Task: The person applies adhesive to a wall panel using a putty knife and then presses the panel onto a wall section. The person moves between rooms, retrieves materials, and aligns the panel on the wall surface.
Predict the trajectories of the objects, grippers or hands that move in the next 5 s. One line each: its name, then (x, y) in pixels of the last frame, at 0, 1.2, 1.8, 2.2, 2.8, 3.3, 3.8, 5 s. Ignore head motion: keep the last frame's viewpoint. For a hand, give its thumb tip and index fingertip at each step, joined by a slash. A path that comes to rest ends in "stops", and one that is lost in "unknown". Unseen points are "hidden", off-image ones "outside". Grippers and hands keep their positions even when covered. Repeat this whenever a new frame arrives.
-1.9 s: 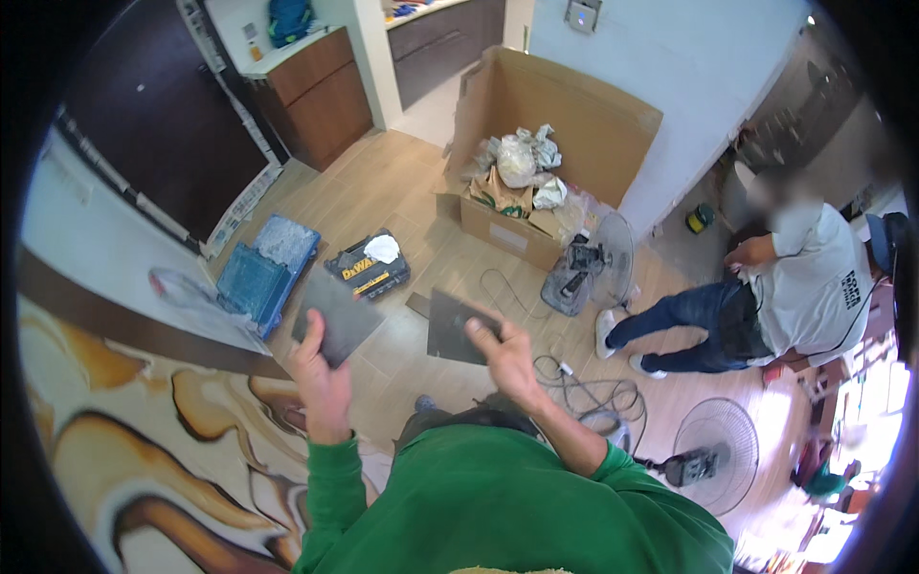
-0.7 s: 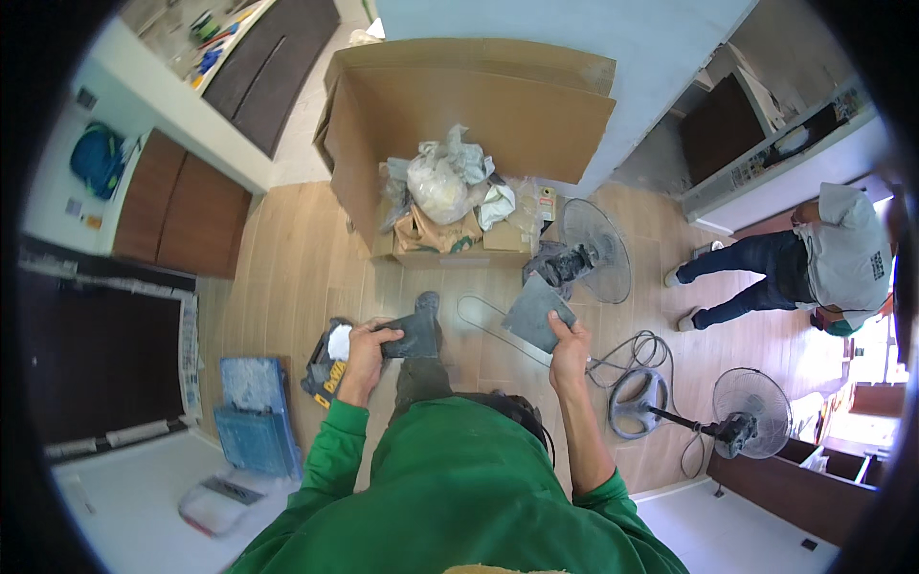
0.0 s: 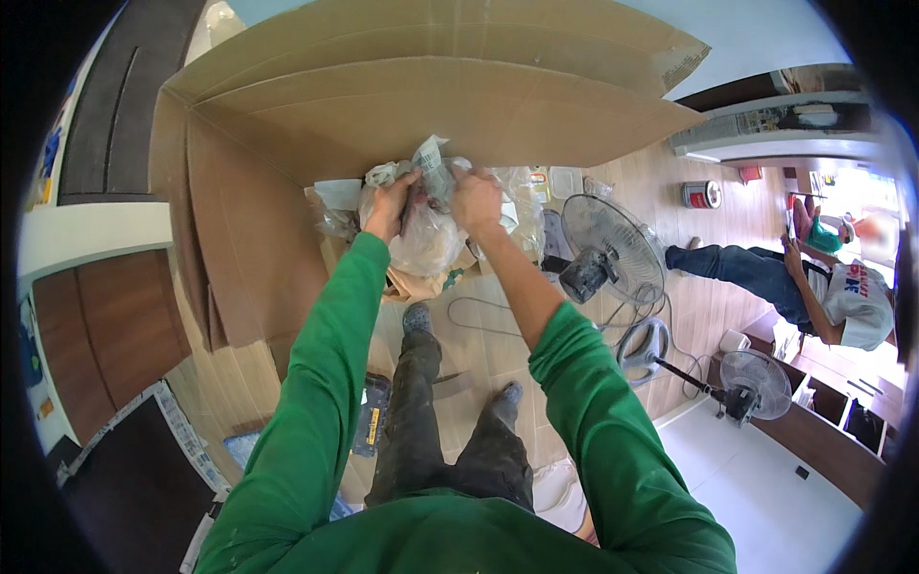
gray metal putty scraper blade: hidden (355, 255) (574, 482) hidden hidden hidden (621, 490) (564, 428)
dark metal putty scraper blade: hidden hidden (601, 487) (574, 484) (572, 490) (570, 494) (540, 504) (663, 478)
left hand: (418, 170)/(420, 186) (370, 189)/(369, 193) (638, 446)/(638, 421) unknown
right hand: (454, 191)/(454, 174) (590, 432)/(593, 412) (602, 493)/(601, 485) (581, 490)/(579, 485) (583, 482)/(580, 481) (577, 496)/(577, 494) (548, 505)/(545, 504) (668, 478)/(667, 474)

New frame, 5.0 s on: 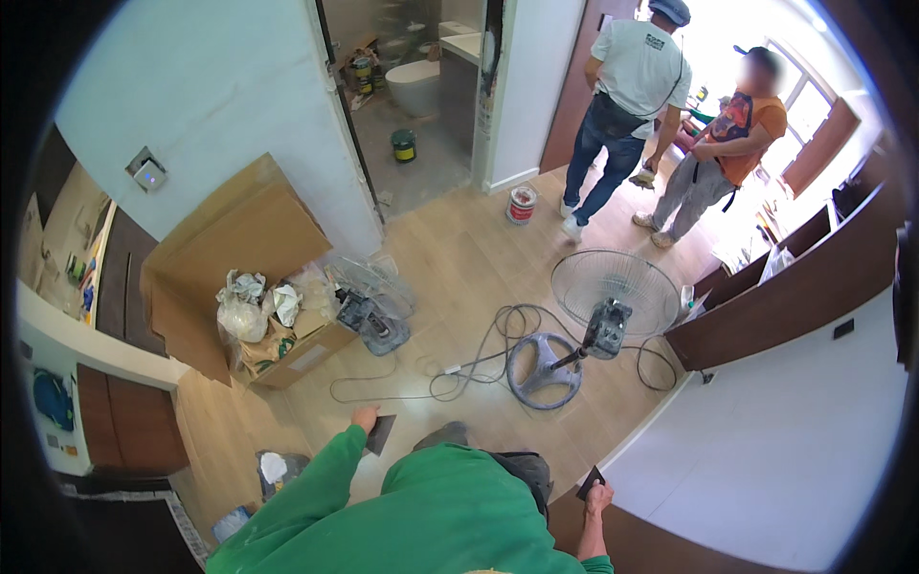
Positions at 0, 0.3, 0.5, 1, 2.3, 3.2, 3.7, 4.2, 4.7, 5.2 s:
gray metal putty scraper blade: (379, 433) (408, 446) (448, 488) (491, 494) hidden hidden hidden (587, 285) (488, 279) (463, 285)
dark metal putty scraper blade: (590, 484) (631, 458) (651, 432) (681, 412) (723, 321) (660, 204) (614, 166) (580, 155) (576, 174) (579, 185)
left hand: (379, 407)/(376, 413) (397, 429)/(400, 435) (432, 477)/(434, 478) (475, 485)/(475, 483) (640, 418)/(634, 424) (653, 344)/(651, 352) (619, 293)/(618, 302) (570, 278)/(568, 292) (472, 268)/(467, 277) (450, 275)/(447, 282)
right hand: (597, 481)/(598, 477) (636, 451)/(636, 448) (656, 427)/(655, 426) (684, 406)/(682, 403) (722, 316)/(718, 314) (659, 199)/(657, 202) (610, 160)/(609, 160) (574, 152)/(573, 152) (574, 170)/(575, 174) (578, 179)/(580, 184)

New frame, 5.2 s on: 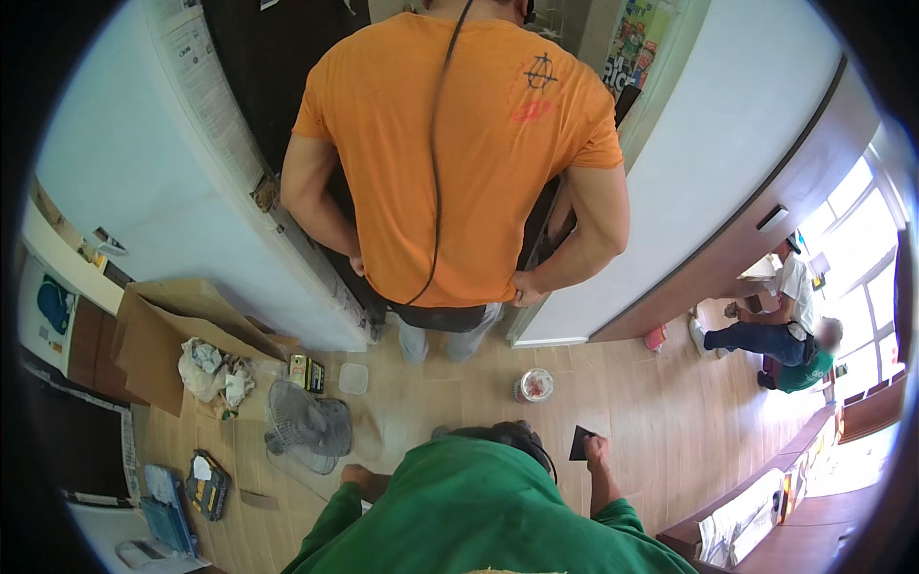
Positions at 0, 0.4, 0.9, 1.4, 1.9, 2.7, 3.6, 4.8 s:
gray metal putty scraper blade: (376, 486) (369, 490) (368, 490) (360, 453) (357, 404) (388, 268) (374, 277) (397, 227)
dark metal putty scraper blade: (583, 443) (579, 453) (570, 442) (547, 363) (560, 372) (502, 399) (508, 373) (507, 374)
left hand: (368, 472)/(366, 472) (361, 480)/(359, 480) (359, 480)/(355, 483) (352, 453)/(351, 458) (346, 393)/(344, 397) (382, 257)/(383, 258) (366, 269)/(366, 272) (387, 216)/(386, 220)
right hand: (587, 438)/(587, 442) (579, 443)/(580, 456) (569, 431)/(571, 438) (550, 355)/(551, 355) (559, 362)/(560, 367) (509, 398)/(506, 403) (514, 372)/(514, 374) (508, 367)/(509, 375)

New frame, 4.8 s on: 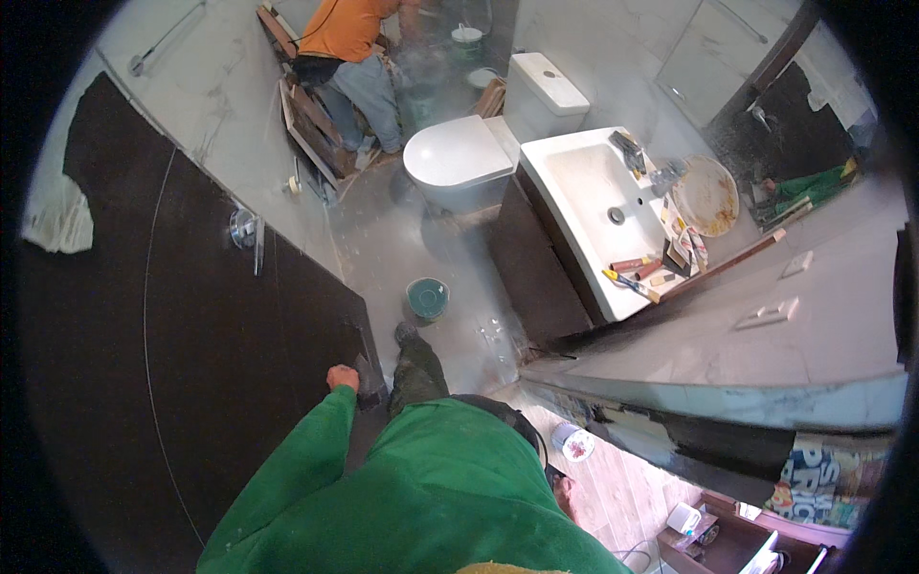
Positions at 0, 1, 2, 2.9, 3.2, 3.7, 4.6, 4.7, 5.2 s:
gray metal putty scraper blade: (363, 379) (332, 248) (340, 88) (322, 89) (319, 89) (318, 87) (317, 94) stops
dark metal putty scraper blade: (554, 479) hidden (468, 212) (427, 203) (425, 198) (423, 200) (427, 183) stops
left hand: (345, 373)/(345, 374) (313, 245)/(313, 244) (340, 77)/(345, 77) (331, 76)/(338, 76) (330, 76)/(335, 77) (328, 75)/(334, 75) (330, 82)/(336, 84) stops
right hand: (553, 474)/(555, 478) (481, 331)/(483, 335) (470, 206)/(472, 211) (426, 198)/(436, 198) (427, 191)/(437, 194) (426, 193)/(433, 197) (431, 175)/(435, 182) stops

